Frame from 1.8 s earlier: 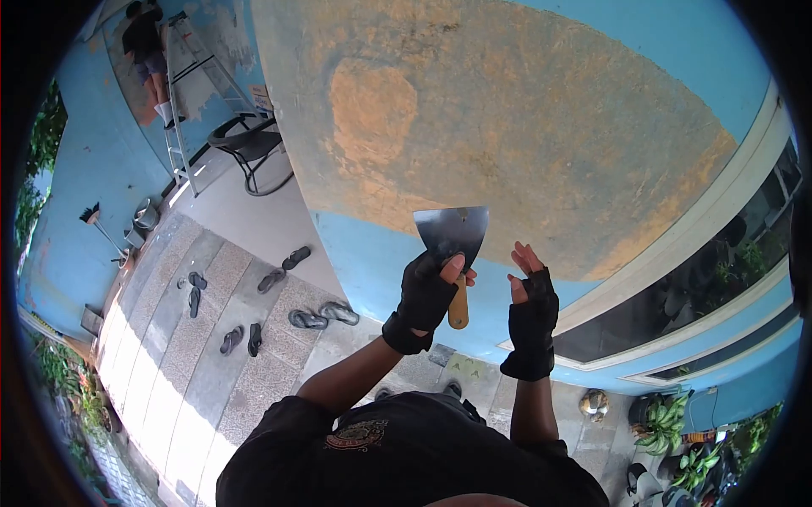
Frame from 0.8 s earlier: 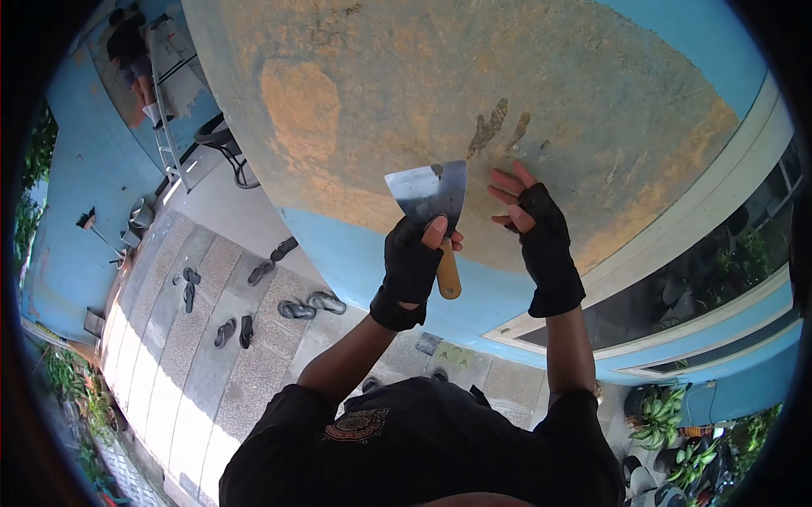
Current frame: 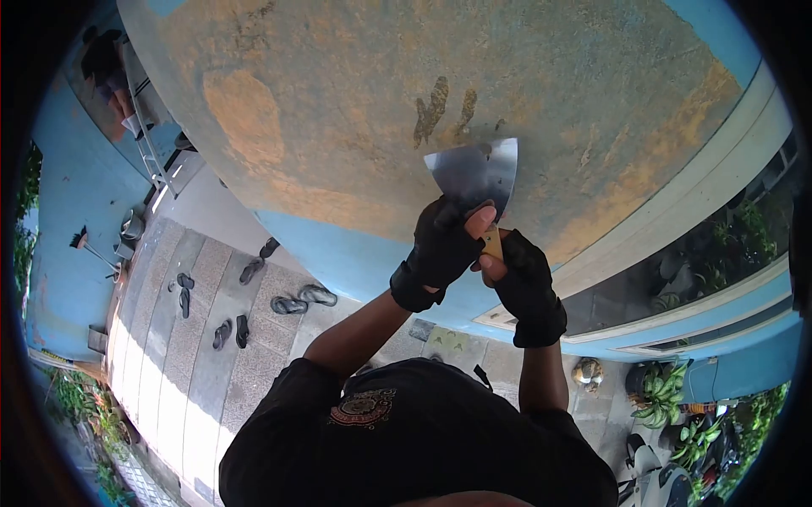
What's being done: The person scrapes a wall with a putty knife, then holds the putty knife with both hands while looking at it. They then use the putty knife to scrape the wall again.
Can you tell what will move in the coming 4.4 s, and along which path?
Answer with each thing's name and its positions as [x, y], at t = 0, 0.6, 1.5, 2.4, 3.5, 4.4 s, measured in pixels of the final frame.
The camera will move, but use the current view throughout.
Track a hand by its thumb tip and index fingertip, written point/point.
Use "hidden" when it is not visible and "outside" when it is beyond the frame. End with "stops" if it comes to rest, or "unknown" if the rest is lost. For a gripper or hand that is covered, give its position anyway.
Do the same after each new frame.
putty knife with wooden handle: [483, 196] [511, 178] [465, 147] [424, 147] [422, 195] [222, 203]
left hand: [482, 209]/[484, 206] [445, 212]/[456, 186] [401, 203]/[412, 201] [409, 167]/[423, 164] [411, 206]/[412, 192] [214, 208]/[222, 197]
right hand: [482, 254]/[480, 236] [499, 221]/[497, 201] [482, 193]/[491, 170] [449, 187]/[453, 168] [432, 234]/[425, 210] [223, 239]/[226, 223]

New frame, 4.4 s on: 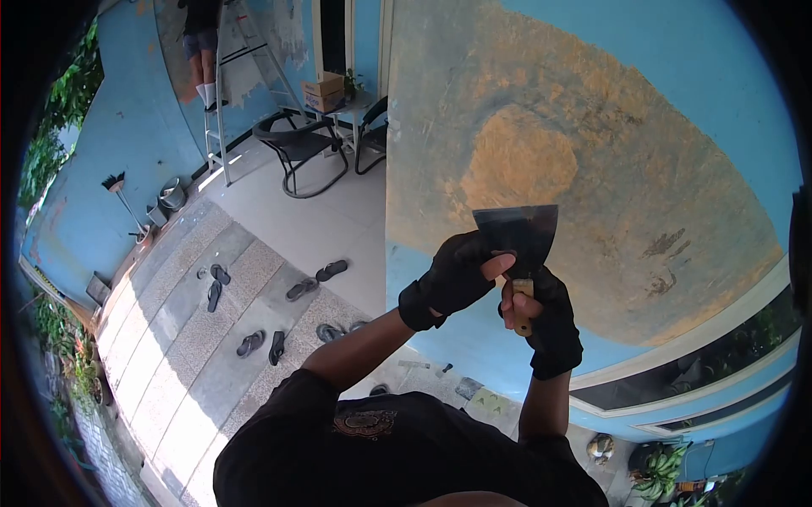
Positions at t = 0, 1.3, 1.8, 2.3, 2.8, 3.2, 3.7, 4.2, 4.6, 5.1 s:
putty knife with wooden handle: [520, 256] [569, 152] [556, 158] [573, 166] [601, 127] [581, 66] [569, 48] [568, 53] [566, 54] [559, 56]
left hand: [509, 258]/[516, 248] [554, 151]/[551, 147] [545, 151]/[543, 153] [561, 145]/[558, 157] [571, 90]/[589, 105] [546, 37]/[576, 63] [537, 27]/[557, 49] [533, 40]/[537, 53] [542, 26]/[550, 51] [539, 21]/[539, 48]
right hand: [517, 294]/[508, 276] [601, 168]/[591, 189] [566, 200]/[558, 191] [566, 218]/[566, 208] [616, 160]/[601, 151] [597, 97]/[568, 71] [583, 77]/[565, 64] [576, 76]/[567, 77] [566, 74]/[554, 64] [547, 76]/[547, 72]

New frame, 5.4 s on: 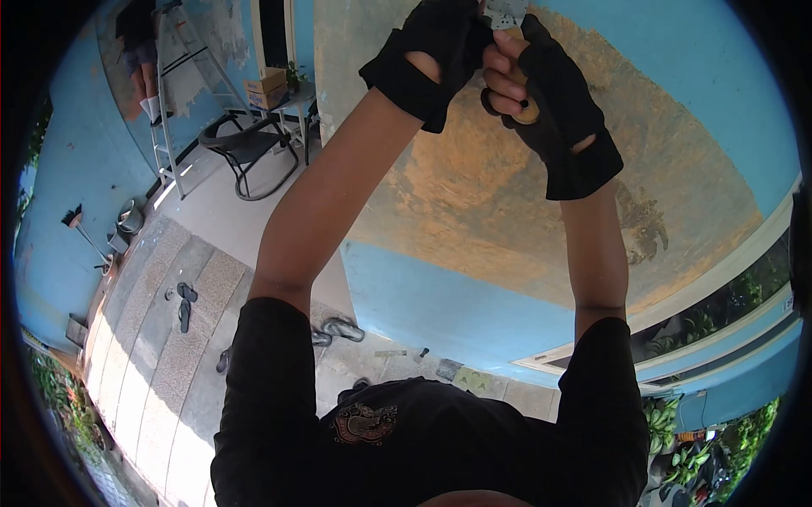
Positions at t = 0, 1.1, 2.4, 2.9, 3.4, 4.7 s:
putty knife with wooden handle: [506, 18] [478, 32] outside outside outside [490, 33]
left hand: outside/[476, 10] outside/[473, 17] outside outside outside outside/[476, 12]
right hand: [501, 37]/[494, 31] [454, 39]/[461, 47] [446, 13]/[455, 26] [449, 12]/[459, 26] [452, 15]/[464, 30] [470, 46]/[482, 64]

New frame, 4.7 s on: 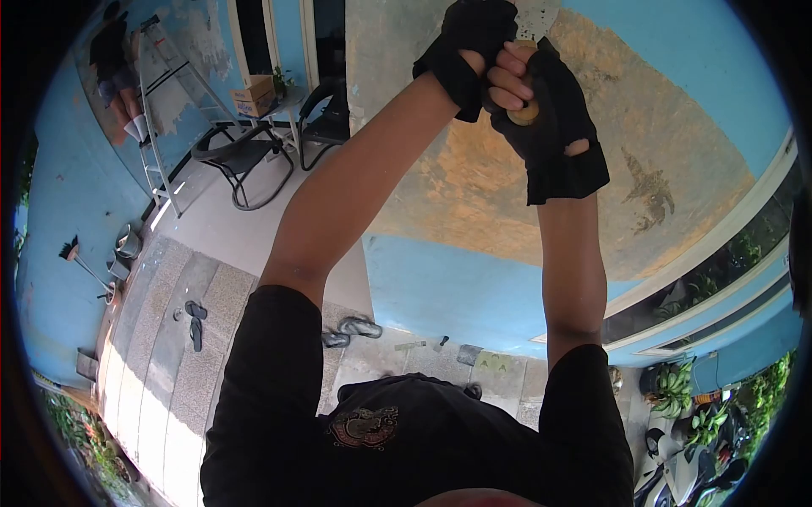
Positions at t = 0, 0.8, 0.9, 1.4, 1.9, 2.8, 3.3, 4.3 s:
putty knife with wooden handle: [529, 30] [521, 8] [526, 29] outside [519, 3] outside outside outside
left hand: outside/[509, 10] outside/[499, 0] outside/[507, 6] outside outside outside outside outside
right hand: [519, 43]/[531, 59] [511, 24]/[522, 41] [511, 37]/[523, 54] [510, 12]/[520, 26] [512, 19]/[522, 33] [510, 21]/[517, 32] [504, 9]/[510, 19] [485, 9]/[495, 21]

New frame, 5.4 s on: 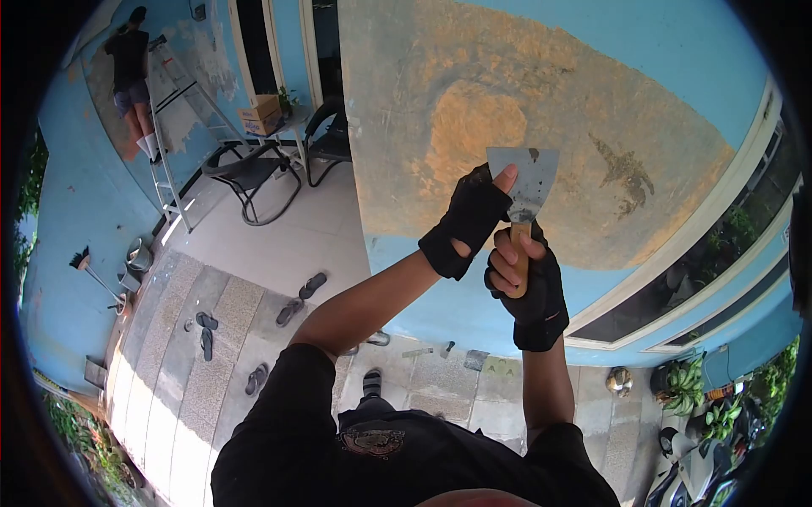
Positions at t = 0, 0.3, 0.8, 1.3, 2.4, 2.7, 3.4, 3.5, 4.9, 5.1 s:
putty knife with wooden handle: [523, 207] [519, 142] [501, 75] [493, 76] [493, 54] [490, 57] [493, 50] [490, 39] stops
left hand: [508, 165]/[515, 176] [458, 129]/[455, 111] [471, 94]/[492, 66] [497, 78]/[515, 58] [507, 55]/[515, 52] [501, 53]/[510, 48] [503, 46]/[517, 41] [503, 42]/[517, 36] [501, 41]/[511, 36] [502, 44]/[511, 40]
right hand: [528, 231]/[512, 221] [509, 157]/[501, 147] [482, 97]/[509, 80] [488, 82]/[489, 85] [486, 57]/[492, 64] [484, 57]/[489, 63] [480, 46]/[484, 52] [476, 41]/[479, 46] stops

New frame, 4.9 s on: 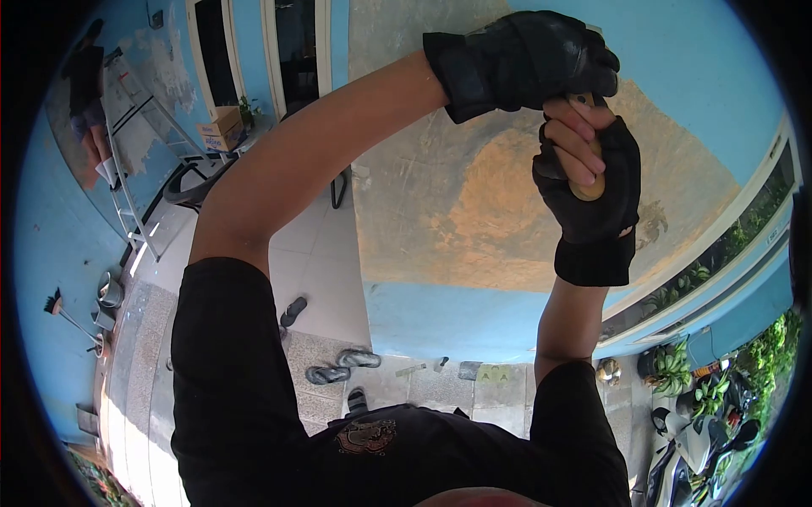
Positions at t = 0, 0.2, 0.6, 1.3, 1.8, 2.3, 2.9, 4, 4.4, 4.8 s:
putty knife with wooden handle: [580, 99] [578, 98] [574, 104] [574, 87] [568, 91] [566, 89] [572, 120] [570, 113] [585, 108] [581, 109]
left hand: [582, 95]/[597, 93] [580, 97]/[592, 94] [586, 94]/[603, 89] [581, 80]/[578, 72] [578, 82]/[575, 71] [576, 81]/[572, 70] [551, 134]/[603, 118] [565, 84]/[565, 93] [571, 63]/[587, 86] [570, 49]/[591, 81]
right hand: [587, 109]/[589, 113] [585, 109]/[587, 114] [582, 106]/[585, 114] [579, 95]/[582, 104] [572, 91]/[578, 98] [570, 88]/[576, 98] [583, 148]/[576, 135] [552, 160]/[559, 126] [588, 138]/[588, 143] [575, 130]/[581, 130]

